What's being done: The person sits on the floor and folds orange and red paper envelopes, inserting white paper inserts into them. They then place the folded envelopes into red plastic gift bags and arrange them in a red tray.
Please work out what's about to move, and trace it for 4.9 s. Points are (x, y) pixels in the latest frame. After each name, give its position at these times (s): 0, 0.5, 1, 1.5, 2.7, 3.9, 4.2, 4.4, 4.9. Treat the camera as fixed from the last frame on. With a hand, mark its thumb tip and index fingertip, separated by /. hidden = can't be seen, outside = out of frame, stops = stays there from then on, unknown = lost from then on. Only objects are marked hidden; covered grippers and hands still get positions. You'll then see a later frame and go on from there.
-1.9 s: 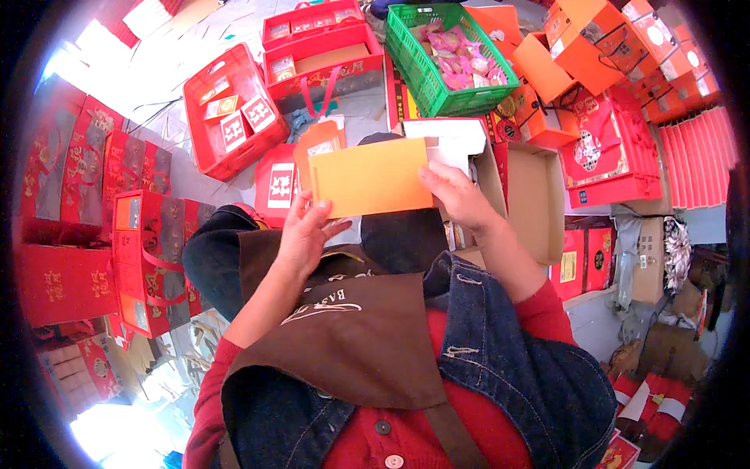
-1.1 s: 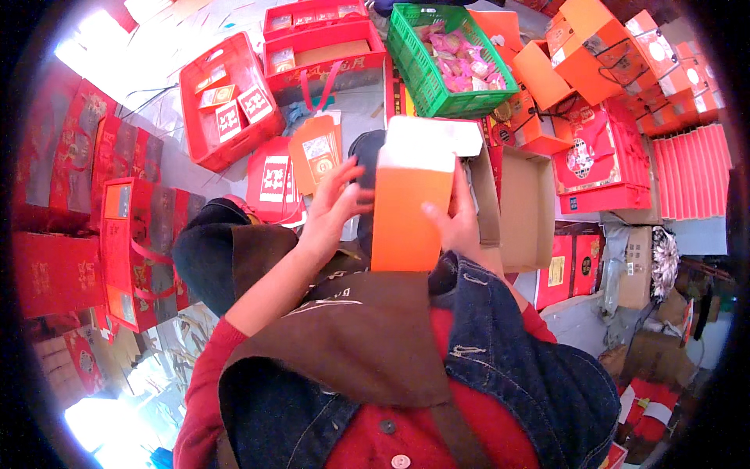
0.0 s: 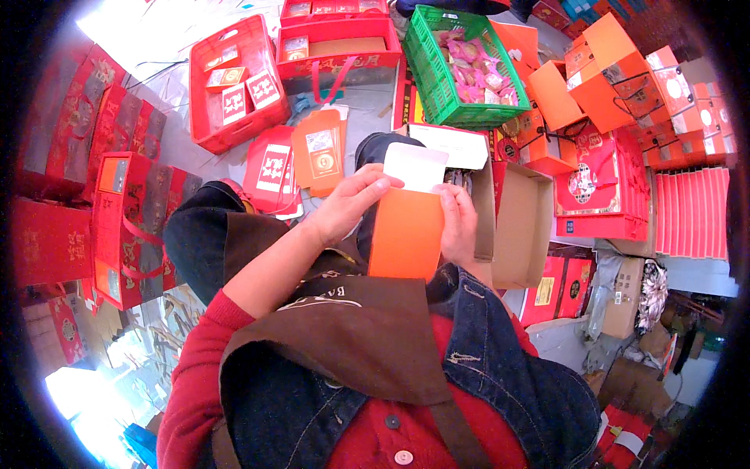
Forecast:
orange paper box: (408, 223) (413, 228) (411, 228) (412, 226) (411, 230) (408, 248) (405, 253) (403, 255) (400, 239)
left hand: (386, 183)/(401, 187) (395, 186)/(400, 176) (394, 193)/(399, 169) (397, 206)/(401, 169) (403, 210)/(403, 180) (430, 202)/(424, 194) (438, 202)/(432, 190) (437, 204)/(434, 190) (415, 206)/(414, 186)
right hand: (442, 195)/(435, 190) (433, 179)/(419, 176) (420, 189)/(415, 177) (414, 189)/(413, 179) (444, 186)/(441, 182) (450, 182)/(445, 179) (454, 183)/(444, 180) (451, 189)/(443, 184) (446, 203)/(443, 192)

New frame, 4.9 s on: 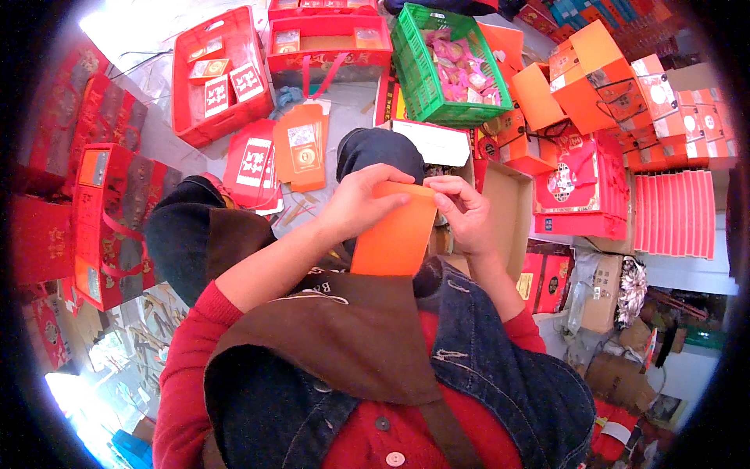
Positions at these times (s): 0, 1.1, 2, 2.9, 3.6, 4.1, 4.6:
orange paper box: (395, 231) (399, 235) (313, 123) (227, 88) (244, 74) stops
orange paper box: (304, 145) (304, 145) (304, 145) (304, 145) (304, 145) (304, 145) (288, 121)
left hand: (405, 200)/(403, 180) (403, 215)/(396, 187) (258, 144)/(289, 138) (217, 98)/(220, 99) (299, 161)/(276, 159) (291, 156)/(280, 155) (301, 139)/(293, 122)
right hand: (435, 198)/(432, 187) (434, 214)/(430, 206) (316, 165)/(315, 138) (259, 135)/(261, 123) (272, 145)/(264, 141) (273, 143)/(267, 139) (287, 108)/(289, 101)

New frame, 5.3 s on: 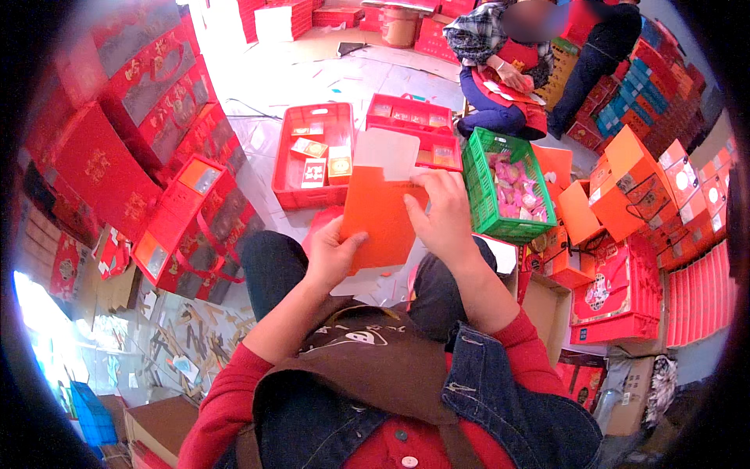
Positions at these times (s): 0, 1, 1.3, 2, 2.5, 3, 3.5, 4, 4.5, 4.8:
orange paper box: (380, 209) (370, 226) (369, 220) (372, 198) (374, 232) (401, 272) (422, 294) (423, 286) stops
left hand: (364, 235)/(364, 218) (363, 211)/(343, 188) (358, 216)/(331, 196) (376, 237)/(328, 175) (363, 217)/(340, 182) (397, 245)/(387, 221) (419, 250)/(420, 242) (417, 246)/(419, 233) (417, 250)/(413, 220) (417, 254)/(419, 228)
right hand: (412, 199)/(418, 185) (377, 207)/(395, 177) (387, 201)/(409, 167) (358, 214)/(362, 205) (377, 204)/(393, 161) (421, 234)/(422, 222) (454, 256)/(445, 247) (455, 229)/(442, 227) (440, 239)/(431, 226) (439, 241)/(431, 231)

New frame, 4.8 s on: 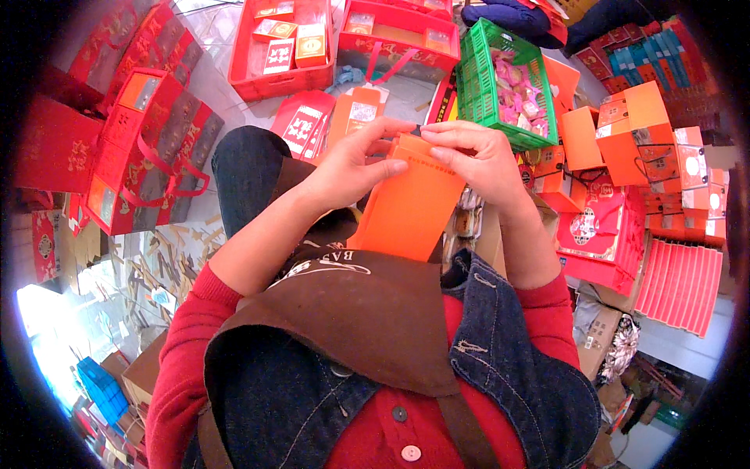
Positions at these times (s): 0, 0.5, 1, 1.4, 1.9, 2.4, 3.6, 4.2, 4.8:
orange paper box: (411, 202) (404, 195) (400, 199) (299, 144) (263, 149) (304, 141) (366, 187) (414, 191) (411, 198)
left hand: (405, 166)/(411, 130) (393, 153)/(402, 129) (395, 153)/(399, 141) (258, 82)/(267, 75) (223, 102)/(234, 101) (242, 110)/(251, 102) (316, 176)/(317, 166) (381, 205)/(384, 177) (397, 153)/(408, 153)
right hand: (437, 152)/(428, 135) (455, 152)/(453, 138) (437, 163)/(430, 149) (472, 203)/(471, 203) (419, 215)/(422, 216) (479, 201)/(479, 191) (419, 229)/(410, 191) (434, 187)/(459, 159) (444, 180)/(443, 150)

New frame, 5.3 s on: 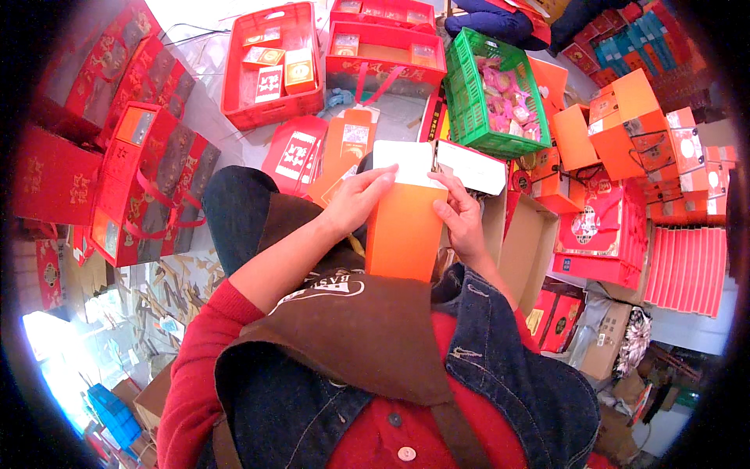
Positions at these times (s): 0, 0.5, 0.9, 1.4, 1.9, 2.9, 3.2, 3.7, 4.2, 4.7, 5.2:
orange paper box: (404, 220) (404, 222) (405, 226) (415, 229) (413, 234) (407, 239) (388, 229) (348, 134) (257, 80) (273, 77) (273, 77)
left hand: (391, 178)/(396, 171) (390, 178)/(398, 171) (388, 173)/(394, 185) (404, 192)/(404, 160) (407, 196)/(409, 172) (400, 197)/(398, 187) (370, 168)/(373, 168) (326, 165)/(329, 156) (253, 97)/(252, 97) (304, 157)/(289, 140) (302, 177)/(287, 162)
right hand: (436, 203)/(433, 174) (431, 194)/(421, 186) (439, 174)/(438, 161) (426, 186)/(416, 170) (430, 187)/(425, 177) (439, 208)/(436, 191) (419, 206)/(406, 182) (360, 161)/(364, 150) (341, 154)/(344, 141) (340, 148)/(336, 138) (346, 152)/(337, 146)

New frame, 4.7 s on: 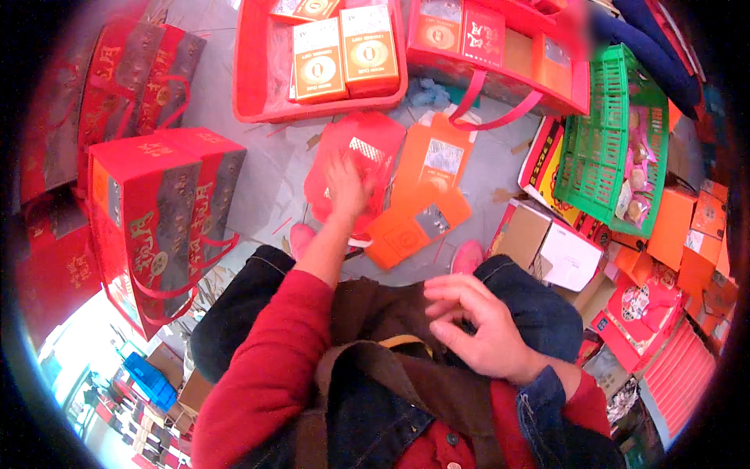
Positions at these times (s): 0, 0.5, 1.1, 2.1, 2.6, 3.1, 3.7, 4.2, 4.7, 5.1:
red paper box: (360, 164) (357, 157) (349, 189) (368, 314) (361, 326) (426, 330) (435, 378) (436, 444) (431, 465) (432, 456)
flat red box blank: hidden hidden hidden (324, 294) (320, 317) (309, 308) stops
left hand: (367, 175)/(346, 150) (360, 197)/(342, 168) (306, 199)/(312, 190) (355, 310)/(354, 260) (346, 349)/(335, 256) (391, 330)/(392, 281) (402, 371)/(376, 344) (421, 423)/(399, 414) outside/(402, 457) outside/(439, 457)
right hand: (435, 328)/(432, 298) (441, 351)/(430, 329) (443, 308)/(460, 280) (360, 372)/(368, 344) (361, 357)/(361, 331) (466, 349)/(471, 344) (467, 398)/(485, 391) (470, 464)/(499, 467) (464, 467)/(520, 451) (478, 449)/(511, 429)

